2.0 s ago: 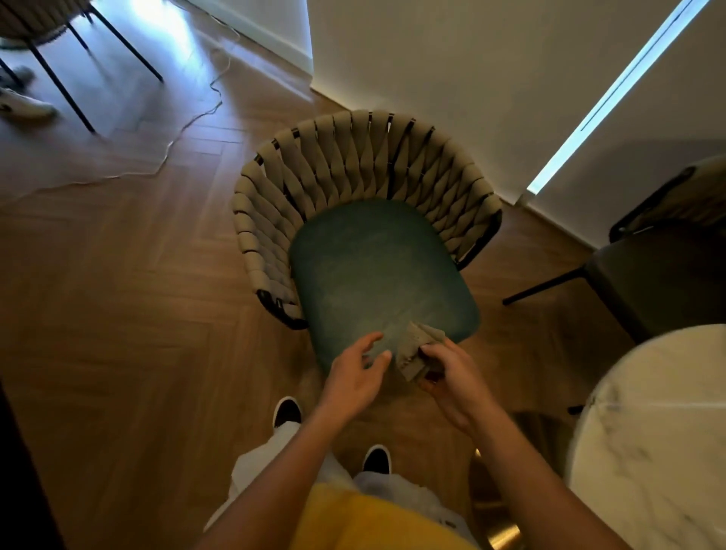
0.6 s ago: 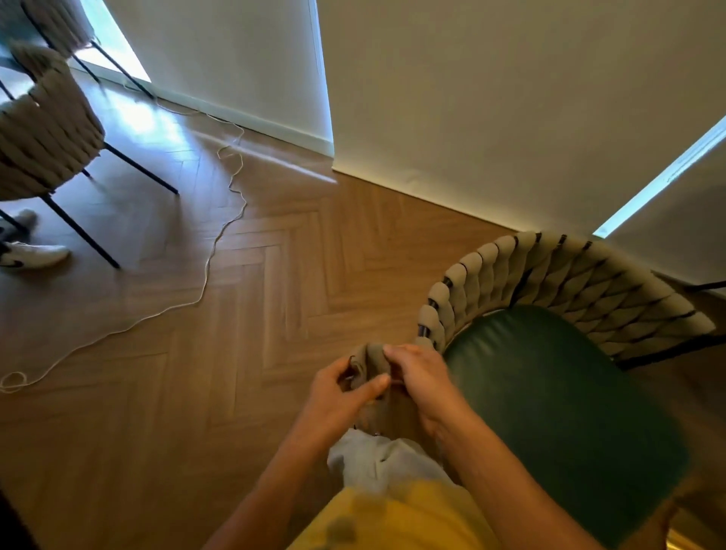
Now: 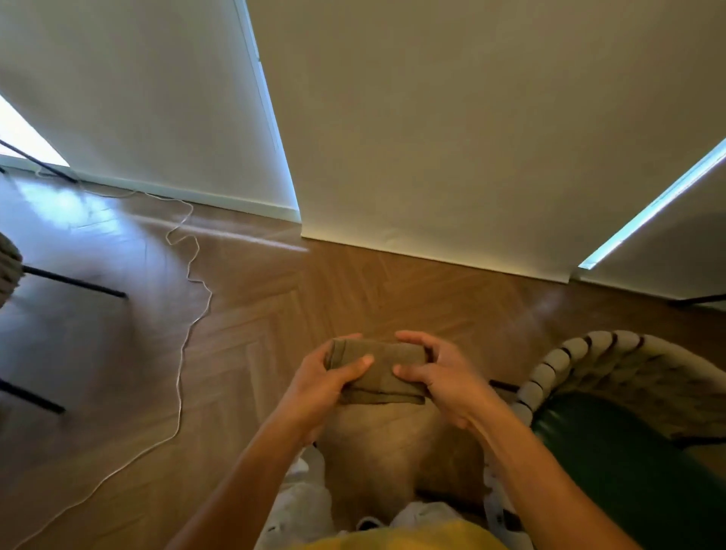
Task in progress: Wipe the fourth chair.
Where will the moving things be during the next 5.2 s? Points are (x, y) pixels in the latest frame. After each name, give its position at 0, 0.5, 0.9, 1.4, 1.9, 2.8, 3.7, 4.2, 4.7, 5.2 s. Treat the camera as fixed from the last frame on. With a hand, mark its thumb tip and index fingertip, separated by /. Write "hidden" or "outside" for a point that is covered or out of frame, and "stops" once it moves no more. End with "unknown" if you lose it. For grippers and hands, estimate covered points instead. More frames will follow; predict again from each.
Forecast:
folded grey-brown cleaning cloth: (380, 371) (390, 228) (499, 194) (645, 182) outside outside outside outside outside outside
left hand: (368, 358)/(367, 341) (381, 223)/(389, 201) (489, 187)/(498, 178) (642, 173)/(639, 169) outside outside outside outside outside outside
right hand: (388, 374)/(390, 337) (405, 226)/(418, 212) (513, 196)/(527, 182) (655, 197)/(700, 177) outside outside outside outside outside outside

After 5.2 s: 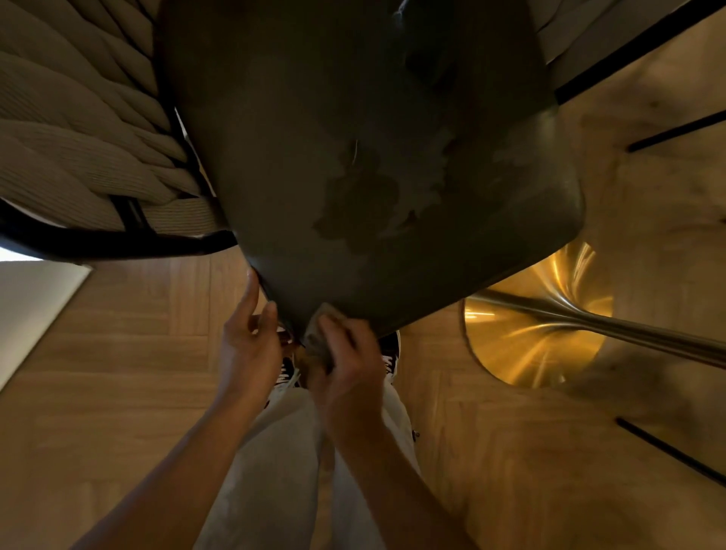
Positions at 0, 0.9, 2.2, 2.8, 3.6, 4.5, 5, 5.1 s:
folded grey-brown cleaning cloth: (321, 331) (599, 176) (446, 232) (565, 159) (285, 287) (571, 135) (402, 214) (336, 244)
left hand: (271, 303)/(253, 266) (295, 305)/(245, 258) (277, 292)/(242, 254) (281, 290)/(247, 255) (245, 280)/(265, 273) (280, 282)/(241, 246) (273, 277)/(241, 245) (260, 274)/(247, 247)
right hand: (311, 353)/(320, 318) (597, 178)/(603, 168) (459, 255)/(439, 223) (571, 172)/(569, 136) (261, 329)/(252, 308) (575, 154)/(578, 110) (401, 250)/(387, 208) (334, 281)/(318, 242)

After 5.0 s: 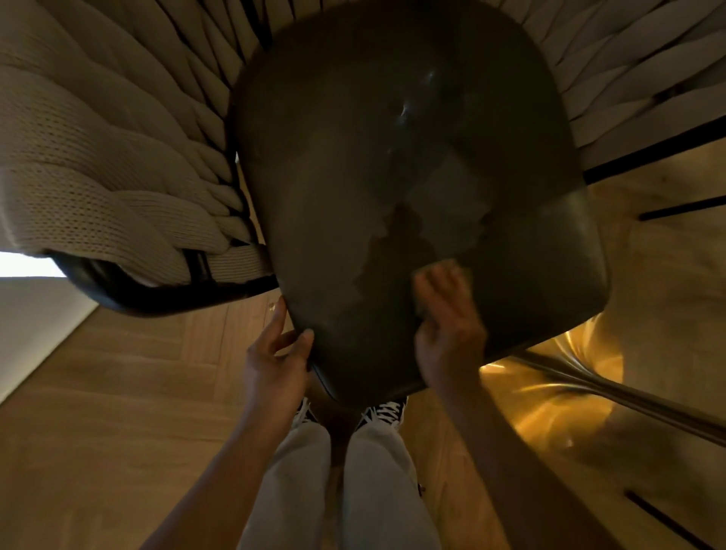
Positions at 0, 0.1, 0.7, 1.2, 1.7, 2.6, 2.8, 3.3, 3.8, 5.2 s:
folded grey-brown cleaning cloth: (437, 281) (373, 304) (381, 295) (580, 218) (483, 254) (443, 263) (529, 229) (575, 202) (319, 292) (551, 193)
left hand: (306, 329)/(279, 295) (295, 325)/(284, 297) (312, 310)/(280, 285) (289, 306)/(271, 293) (277, 310)/(287, 299) (347, 336)/(274, 291) (346, 338)/(276, 288) (343, 336)/(269, 291) (276, 334)/(279, 301) (336, 320)/(265, 281)
right hand: (434, 315)/(423, 273) (367, 340)/(355, 300) (387, 329)/(368, 296) (586, 240)/(578, 205) (483, 283)/(477, 242) (458, 298)/(444, 250) (537, 262)/(529, 221) (574, 233)/(576, 198) (311, 342)/(298, 297) (556, 216)/(555, 187)

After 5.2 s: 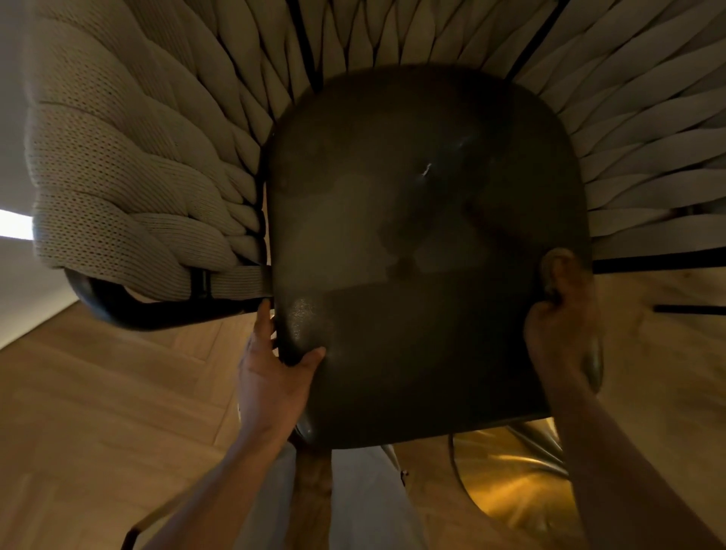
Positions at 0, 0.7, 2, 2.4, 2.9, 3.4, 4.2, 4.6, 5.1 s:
folded grey-brown cleaning cloth: (557, 270) (309, 297) (404, 272) (300, 286) (488, 247) (584, 227) (296, 261) (469, 234) (567, 211)
left hand: (325, 346)/(268, 294) (280, 338)/(269, 307) (301, 323)/(280, 288) (270, 325)/(265, 298) (352, 340)/(305, 275) (350, 337)/(306, 272) (293, 315)/(281, 289) (334, 306)/(297, 275) (335, 300)/(298, 252)
right hand: (558, 293)/(562, 265) (298, 335)/(290, 298) (400, 312)/(394, 264) (276, 316)/(269, 287) (495, 290)/(492, 239) (575, 250)/(591, 216) (291, 292)/(278, 268) (487, 272)/(473, 226) (566, 245)/(572, 209)

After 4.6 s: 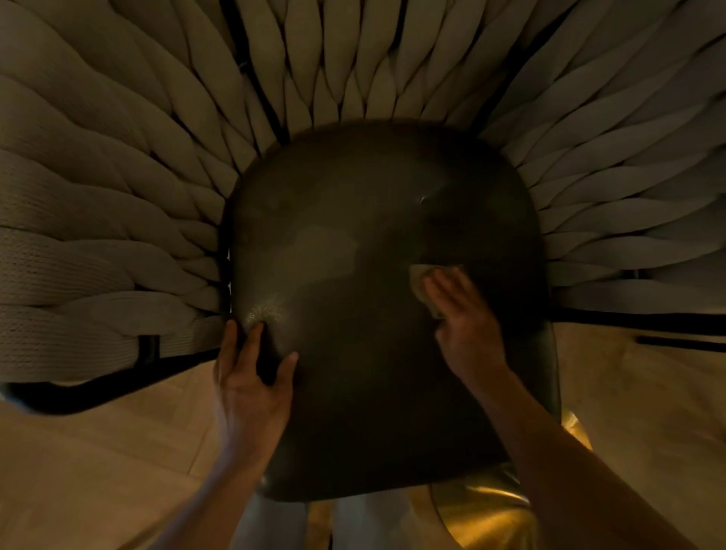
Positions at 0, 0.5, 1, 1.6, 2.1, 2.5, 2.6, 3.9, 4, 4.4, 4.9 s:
folded grey-brown cleaning cloth: (429, 284) (526, 261) (300, 289) (362, 282) (532, 245) (406, 251) (340, 259) (525, 224) (522, 223) (366, 246) (292, 252)
left hand: (292, 356)/(257, 324) (295, 349)/(258, 301) (244, 337)/(236, 305) (286, 334)/(266, 294) (288, 333)/(267, 291) (276, 318)/(265, 285) (260, 312)/(254, 283) (292, 309)/(258, 271) (293, 309)/(259, 269) (262, 294)/(255, 271) (261, 273)/(244, 252)
right hand: (446, 322)/(433, 276) (525, 295)/(532, 259) (301, 326)/(291, 288) (386, 323)/(366, 277) (537, 281)/(539, 240) (401, 293)/(402, 245) (340, 304)/(337, 256) (528, 261)/(533, 218) (525, 258)/(533, 218) (365, 288)/(361, 243) (297, 281)/(282, 259)

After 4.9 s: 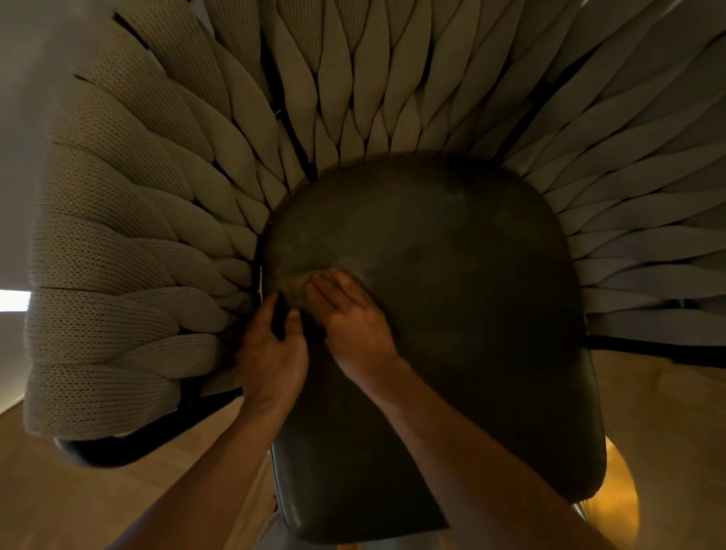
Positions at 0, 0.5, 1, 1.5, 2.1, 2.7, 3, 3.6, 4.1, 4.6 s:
folded grey-brown cleaning cloth: (321, 286) (491, 253) (515, 239) (300, 276) (392, 254) (522, 222) (352, 247) (331, 235) (523, 195) (335, 221)
left hand: (292, 308)/(275, 287) (327, 325)/(296, 284) (330, 326)/(296, 283) (264, 310)/(273, 294) (304, 306)/(298, 273) (305, 310)/(294, 274) (287, 300)/(282, 277) (296, 292)/(279, 263) (316, 292)/(287, 258) (316, 294)/(291, 273)
right hand: (327, 315)/(311, 292) (512, 292)/(499, 247) (510, 278)/(517, 233) (300, 306)/(291, 275) (411, 299)/(392, 251) (521, 253)/(524, 220) (353, 282)/(346, 244) (350, 267)/(330, 230) (535, 243)/(530, 196) (337, 268)/(327, 217)

